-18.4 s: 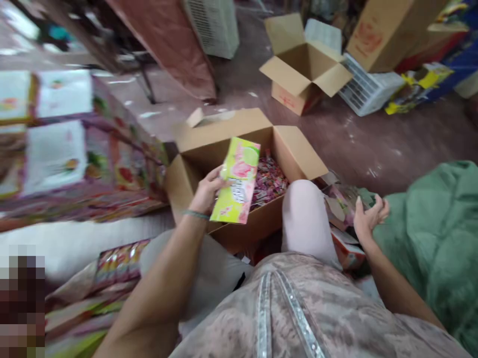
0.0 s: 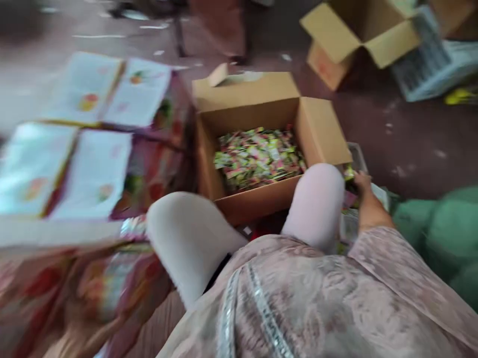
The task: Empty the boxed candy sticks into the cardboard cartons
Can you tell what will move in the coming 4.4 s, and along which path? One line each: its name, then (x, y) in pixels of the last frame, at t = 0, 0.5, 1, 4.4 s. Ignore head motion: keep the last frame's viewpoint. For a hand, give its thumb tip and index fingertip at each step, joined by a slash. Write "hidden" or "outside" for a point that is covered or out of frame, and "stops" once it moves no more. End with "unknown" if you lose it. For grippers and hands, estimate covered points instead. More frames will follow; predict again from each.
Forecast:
green candy box with clear window: hidden (345, 175) (363, 158) (363, 158)
pink and yellow grapefruit candy box: hidden hidden (243, 151) (248, 110)

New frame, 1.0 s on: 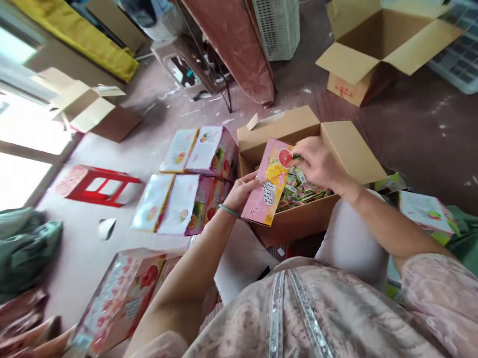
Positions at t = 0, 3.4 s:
pink and yellow grapefruit candy box: (267, 181) (270, 147)
right hand: (282, 179)/(283, 174) (293, 143)/(297, 123)

